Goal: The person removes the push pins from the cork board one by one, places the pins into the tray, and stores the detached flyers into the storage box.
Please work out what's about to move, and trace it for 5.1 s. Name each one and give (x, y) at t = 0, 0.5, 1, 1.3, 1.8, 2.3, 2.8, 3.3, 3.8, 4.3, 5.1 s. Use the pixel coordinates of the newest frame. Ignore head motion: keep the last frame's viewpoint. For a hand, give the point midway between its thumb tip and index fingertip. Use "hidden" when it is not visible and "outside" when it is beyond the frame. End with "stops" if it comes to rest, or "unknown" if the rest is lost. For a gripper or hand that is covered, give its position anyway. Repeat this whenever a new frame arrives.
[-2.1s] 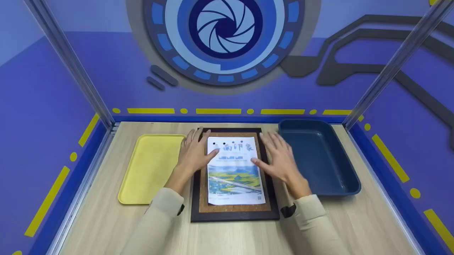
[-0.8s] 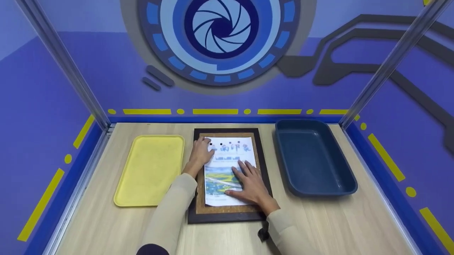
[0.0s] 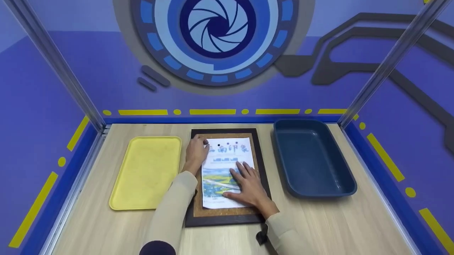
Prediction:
left hand: (211, 147) (211, 147) (211, 146) (211, 147) (211, 146) (210, 146) (210, 146) (210, 146) (209, 145) (205, 144) (170, 153)

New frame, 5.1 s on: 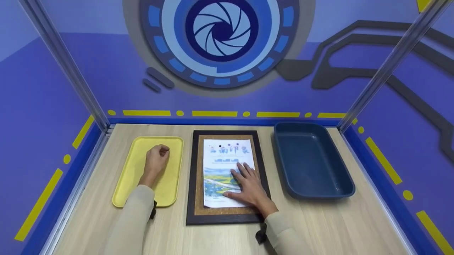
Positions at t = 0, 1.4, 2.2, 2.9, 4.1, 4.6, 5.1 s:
left hand: (172, 153) (173, 156) (173, 155) (173, 156) (193, 147) (210, 147) (218, 149)

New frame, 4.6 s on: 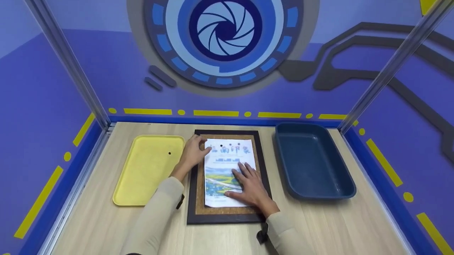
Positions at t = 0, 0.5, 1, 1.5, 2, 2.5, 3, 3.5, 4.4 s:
left hand: (212, 147) (219, 149) (224, 146) (224, 148) (224, 148) (223, 148) (223, 147) (222, 147) (212, 141)

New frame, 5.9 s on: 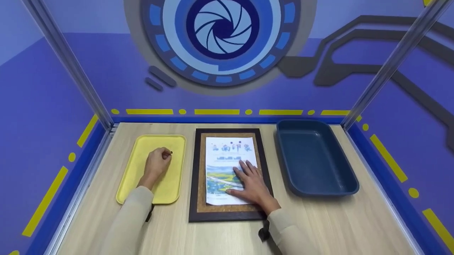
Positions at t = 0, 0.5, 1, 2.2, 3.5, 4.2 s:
left hand: (174, 158) (174, 158) (175, 159) (218, 139) (234, 146) (234, 144)

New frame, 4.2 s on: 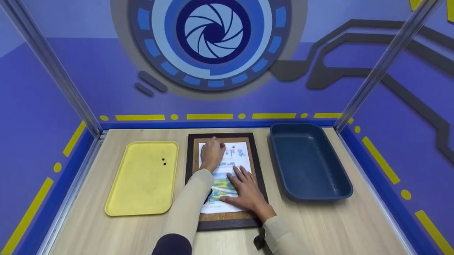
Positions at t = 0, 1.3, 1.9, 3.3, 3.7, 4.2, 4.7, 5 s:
left hand: (227, 149) (223, 148) (216, 145) (161, 159) stops

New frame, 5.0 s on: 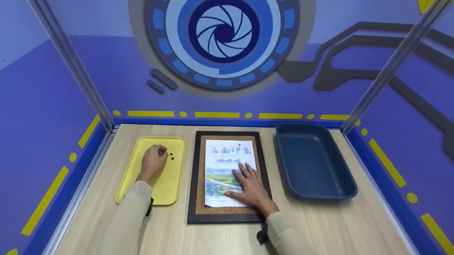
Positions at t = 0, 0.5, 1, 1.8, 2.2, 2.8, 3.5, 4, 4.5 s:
left hand: (170, 153) (194, 144) (224, 148) (239, 142) (239, 136) (240, 140) (239, 144) stops

